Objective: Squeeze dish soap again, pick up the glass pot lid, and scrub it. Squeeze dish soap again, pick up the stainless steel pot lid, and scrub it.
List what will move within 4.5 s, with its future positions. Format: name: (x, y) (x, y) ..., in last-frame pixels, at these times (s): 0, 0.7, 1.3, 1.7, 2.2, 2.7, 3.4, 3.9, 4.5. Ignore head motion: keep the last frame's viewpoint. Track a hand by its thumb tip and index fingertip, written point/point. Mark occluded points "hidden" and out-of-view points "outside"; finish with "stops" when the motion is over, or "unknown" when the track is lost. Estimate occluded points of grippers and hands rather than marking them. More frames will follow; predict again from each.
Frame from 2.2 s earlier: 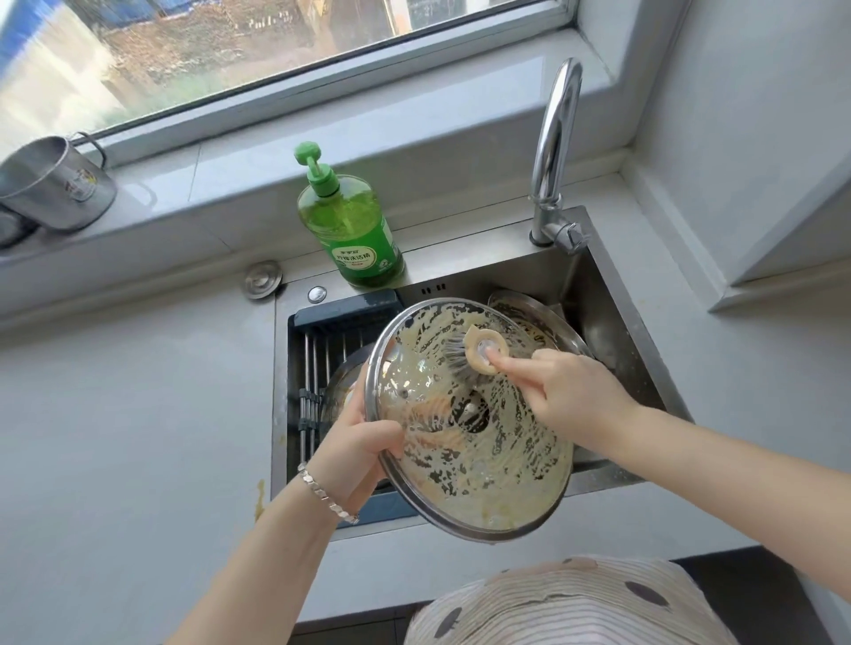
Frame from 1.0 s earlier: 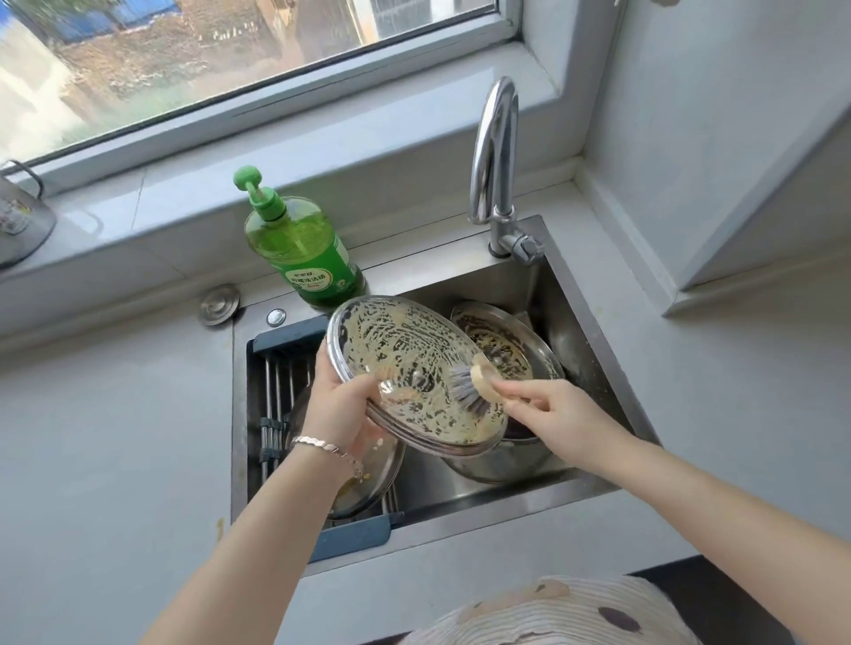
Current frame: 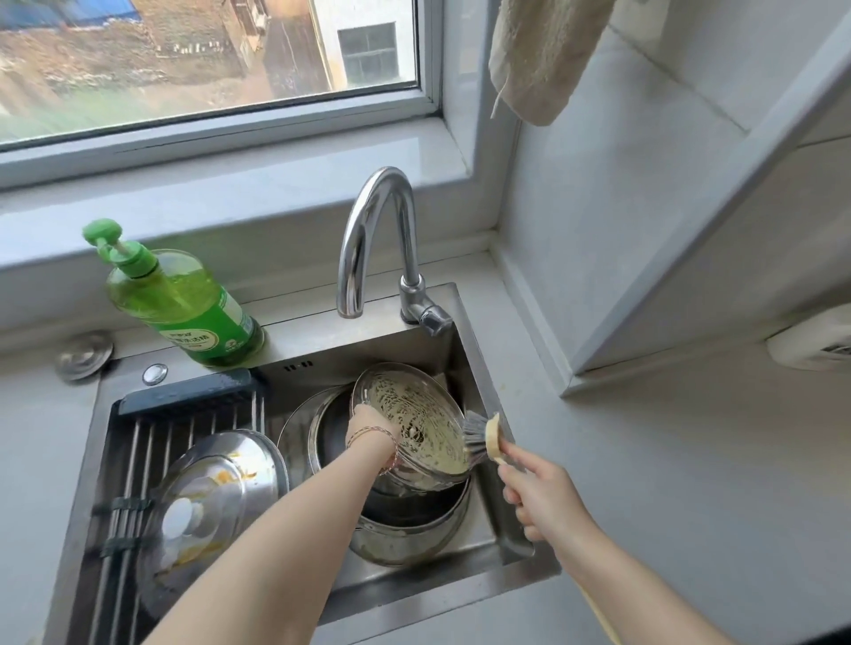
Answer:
stainless steel pot lid with white knob: (210, 516) (210, 516) (210, 516) (210, 516) (210, 516) (222, 515) (173, 475) (205, 446) (266, 522)
wooden-handled dish brush: (493, 442) (245, 385) (136, 315) (142, 317) (236, 448) (254, 500) (266, 461) (263, 503) (291, 499)
left hand: (400, 427)/(370, 419) (130, 283)/(124, 240) (135, 207)/(158, 240) (138, 209)/(157, 225) (169, 525)/(151, 541) (196, 558)/(207, 569) (160, 478)/(139, 488) (194, 471)/(163, 483) (230, 487)/(219, 504)
right hand: (504, 462)/(491, 428) (237, 392)/(231, 400) (154, 323)/(132, 330) (165, 328)/(138, 338) (248, 452)/(237, 470) (263, 507)/(256, 526) (288, 488)/(266, 464) (290, 536)/(260, 511) (309, 528)/(288, 499)

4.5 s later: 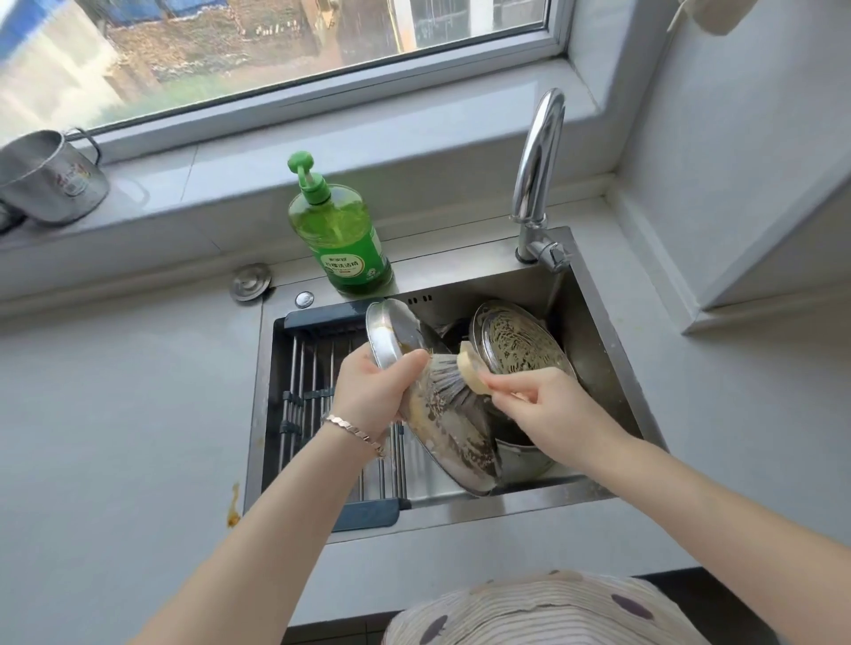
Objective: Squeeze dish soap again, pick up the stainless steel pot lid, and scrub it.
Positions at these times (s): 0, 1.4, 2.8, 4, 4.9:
stainless steel pot lid with white knob: (432, 399) (424, 387) (429, 386) (473, 410) (440, 422)
wooden-handled dish brush: (471, 368) (450, 348) (492, 299) (513, 303) (478, 347)
left hand: (426, 353)/(422, 363) (428, 395)/(446, 337) (447, 421)/(428, 402) (458, 372)/(433, 361) (423, 424)/(430, 392)
right hand: (488, 390)/(466, 370) (475, 371)/(446, 349) (503, 326)/(492, 301) (503, 373)/(511, 293) (497, 370)/(470, 339)

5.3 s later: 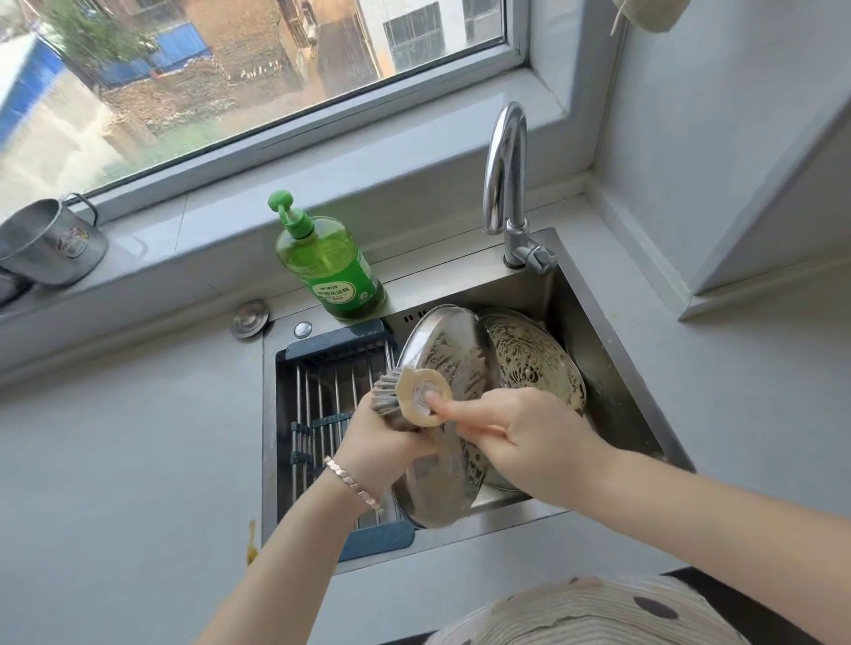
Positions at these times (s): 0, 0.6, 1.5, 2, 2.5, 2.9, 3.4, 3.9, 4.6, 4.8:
stainless steel pot lid with white knob: (444, 423) (437, 421) (436, 398) (445, 388) (461, 409) (431, 418) (429, 421) (435, 426) (444, 401) (426, 380)
wooden-handled dish brush: (422, 396) (427, 383) (469, 350) (495, 318) (494, 314) (446, 386) (455, 351) (481, 319) (527, 318) (509, 329)
left hand: (447, 440)/(442, 401) (437, 437)/(430, 399) (424, 424)/(413, 378) (421, 407)/(398, 373) (445, 403)/(423, 383) (408, 412)/(407, 385) (423, 440)/(420, 419) (426, 460)/(411, 446) (422, 449)/(423, 409) (402, 419)/(394, 398)
right hand: (452, 418)/(411, 389) (455, 409)/(417, 383) (487, 387)/(469, 352) (490, 356)/(496, 309) (484, 377)/(494, 299) (474, 411)/(442, 385) (473, 379)/(443, 351) (493, 337)/(471, 312) (536, 335)/(523, 312) (522, 354)/(507, 326)

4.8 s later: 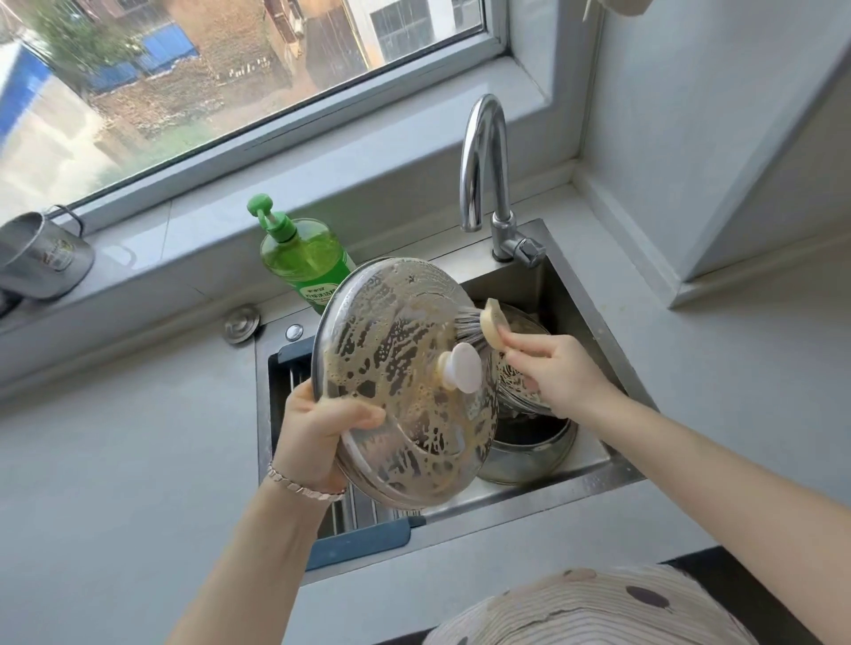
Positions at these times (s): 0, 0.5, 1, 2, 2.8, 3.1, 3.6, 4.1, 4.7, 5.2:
stainless steel pot lid with white knob: (406, 383) (370, 345) (402, 368) (482, 367) (468, 394) (474, 391) (470, 398) (501, 417) (499, 404) (498, 419)
wooden-handled dish brush: (493, 326) (476, 380) (516, 342) (619, 471) (486, 364) (475, 360) (477, 383) (467, 342) (430, 383) (436, 370)
left hand: (383, 424)/(374, 402) (357, 394)/(353, 358) (385, 435)/(374, 401) (407, 416)/(370, 397) (422, 475)/(420, 393) (431, 472)/(425, 388) (436, 473)/(424, 389) (452, 488)/(443, 400) (447, 481)/(438, 391) (438, 485)/(438, 392)
right hand: (506, 351)/(491, 323) (494, 411)/(478, 383) (524, 359)/(513, 336) (572, 400)/(582, 389) (505, 383)/(477, 356) (495, 382)/(468, 359) (494, 405)/(466, 381) (490, 364)/(464, 340) (463, 404)/(425, 375) (463, 397)/(427, 363)

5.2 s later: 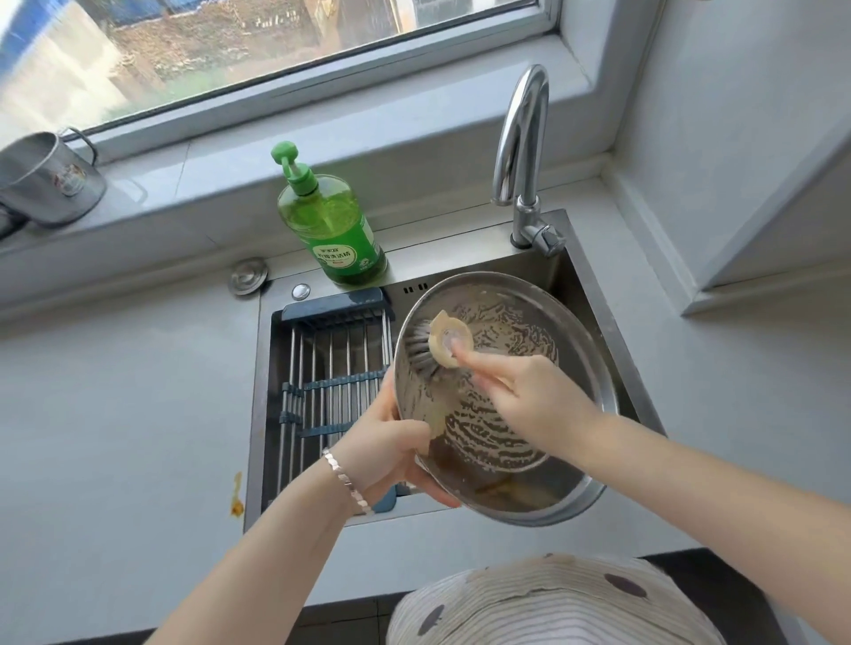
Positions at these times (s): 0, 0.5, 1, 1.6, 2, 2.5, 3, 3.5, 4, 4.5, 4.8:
stainless steel pot lid with white knob: (504, 396) (448, 343) (431, 344) (422, 336) (436, 360) (427, 325) (431, 318) (438, 337) (436, 348) (455, 361) (459, 363)
wooden-handled dish brush: (448, 340) (446, 426) (503, 378) (518, 368) (536, 330) (548, 335) (446, 393) (492, 396) (518, 384) (528, 382) (510, 392)
left hand: (437, 452)/(447, 363) (394, 424)/(393, 337) (390, 418)/(380, 331) (382, 414)/(371, 326) (380, 424)/(382, 343) (397, 380)/(392, 354) (400, 399)/(378, 332) (399, 408)/(388, 332) (390, 417)/(386, 334) (399, 414)/(400, 332) (398, 404)/(398, 334)
right hand: (471, 370)/(440, 332) (485, 443)/(437, 423) (528, 391)/(494, 380) (536, 383)/(505, 366) (547, 362)/(533, 322) (520, 362)/(538, 320) (471, 418)/(441, 395) (513, 416)/(482, 396) (543, 398)/(508, 386) (557, 389)/(526, 375) (528, 408)/(506, 388)

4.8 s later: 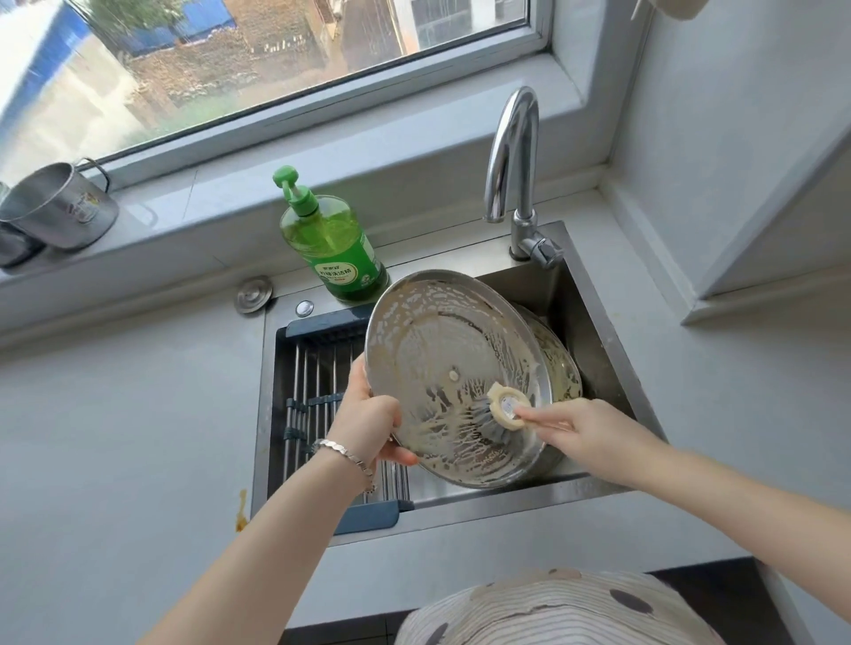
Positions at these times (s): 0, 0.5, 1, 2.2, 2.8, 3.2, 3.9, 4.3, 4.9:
stainless steel pot lid with white knob: (456, 378) (452, 426) (452, 411) (487, 484) (467, 396) (447, 398) (447, 371) (420, 335) (480, 338)
wooden-handled dish brush: (508, 406) (480, 290) (538, 307) (481, 324) (494, 279) (492, 296) (534, 300) (526, 337) (611, 327)
left hand: (396, 419)/(395, 350) (365, 364)/(383, 360) (367, 366)/(393, 359) (427, 364)/(429, 376) (382, 326)/(385, 347) (390, 337)/(395, 349) (357, 338)/(375, 370) (332, 326)/(350, 350) (417, 329)/(426, 329)
right hand: (526, 421)/(504, 401) (494, 314)/(481, 288) (542, 336)/(538, 311) (504, 374)/(479, 330) (503, 307)/(493, 277) (501, 323)/(491, 293) (538, 326)/(534, 303) (529, 356)/(522, 337) (612, 351)/(607, 321)

